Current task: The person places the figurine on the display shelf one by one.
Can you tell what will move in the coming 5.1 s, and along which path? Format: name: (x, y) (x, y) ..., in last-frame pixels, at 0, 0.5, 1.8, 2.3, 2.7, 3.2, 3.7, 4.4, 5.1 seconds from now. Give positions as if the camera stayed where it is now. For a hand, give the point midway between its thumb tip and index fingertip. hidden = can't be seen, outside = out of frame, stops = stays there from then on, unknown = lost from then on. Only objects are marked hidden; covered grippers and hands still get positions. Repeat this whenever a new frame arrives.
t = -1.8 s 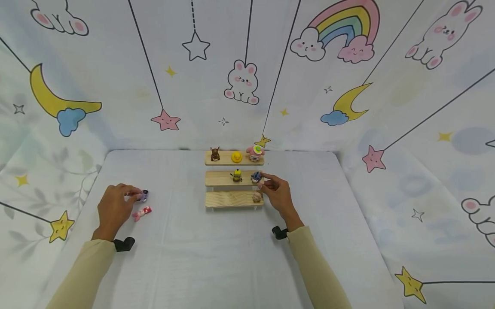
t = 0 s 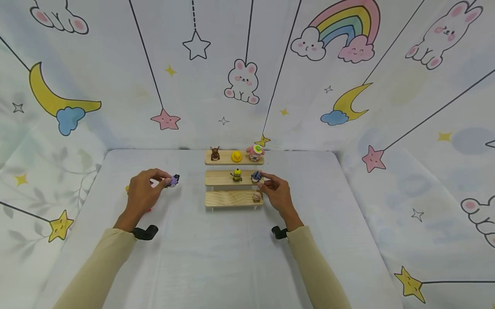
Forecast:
purple figurine: (174, 180) (186, 178) (209, 178) (213, 178) stops
left hand: (169, 178) (183, 176) (207, 176) (213, 176) (216, 175) stops

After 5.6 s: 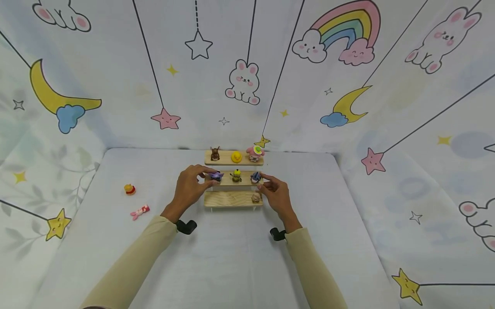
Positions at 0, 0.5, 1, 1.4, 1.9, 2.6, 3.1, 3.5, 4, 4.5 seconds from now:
left hand: (217, 177) (213, 176) (202, 178) (189, 179) (168, 182) (149, 192) (143, 204) (143, 207) (146, 209) (147, 214)

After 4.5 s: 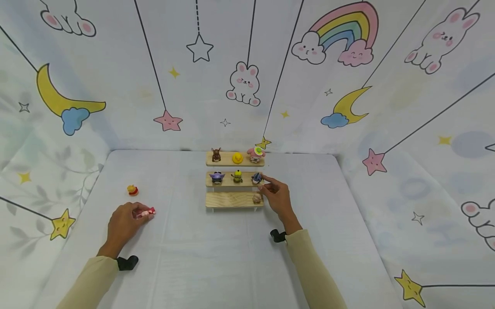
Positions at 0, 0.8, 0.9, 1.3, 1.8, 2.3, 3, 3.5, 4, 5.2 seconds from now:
pink piglet figurine: (147, 212) (153, 206) (155, 206) (162, 202) (171, 197) (184, 194) (194, 190) (202, 190) (209, 192) (224, 196)
left hand: (149, 214) (157, 206) (159, 206) (166, 204) (178, 198) (191, 195) (201, 191) (207, 191) (214, 193) (230, 199)

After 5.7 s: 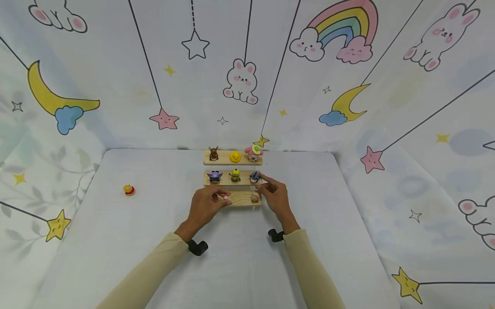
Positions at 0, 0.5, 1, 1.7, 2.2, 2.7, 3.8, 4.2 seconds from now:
left hand: (231, 199) (238, 198) (240, 197) (240, 197) (239, 197) (237, 196) (219, 194) (208, 193)

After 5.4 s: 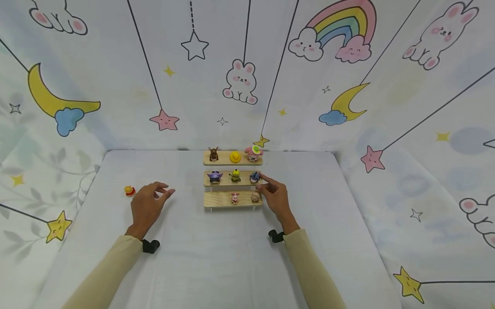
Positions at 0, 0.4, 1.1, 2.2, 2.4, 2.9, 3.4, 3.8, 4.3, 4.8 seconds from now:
yellow and red bear figurine: (129, 191) (129, 191) (129, 191) (129, 191) (129, 191) (129, 191) (126, 189) (128, 188) (142, 180) (158, 170)
left hand: (170, 190) (163, 190) (157, 193) (151, 190) (147, 188) (136, 185) (129, 187) (131, 186) (145, 176) (162, 168)

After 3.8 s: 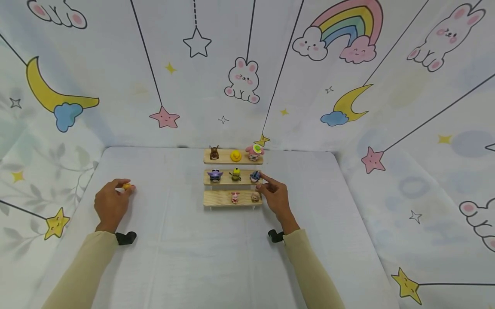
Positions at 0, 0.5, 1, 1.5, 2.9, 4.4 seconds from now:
yellow and red bear figurine: (128, 186) (142, 178) (159, 169) (173, 170) (189, 179) (203, 191)
left hand: (130, 184) (145, 174) (162, 167) (177, 168) (191, 176) (205, 190)

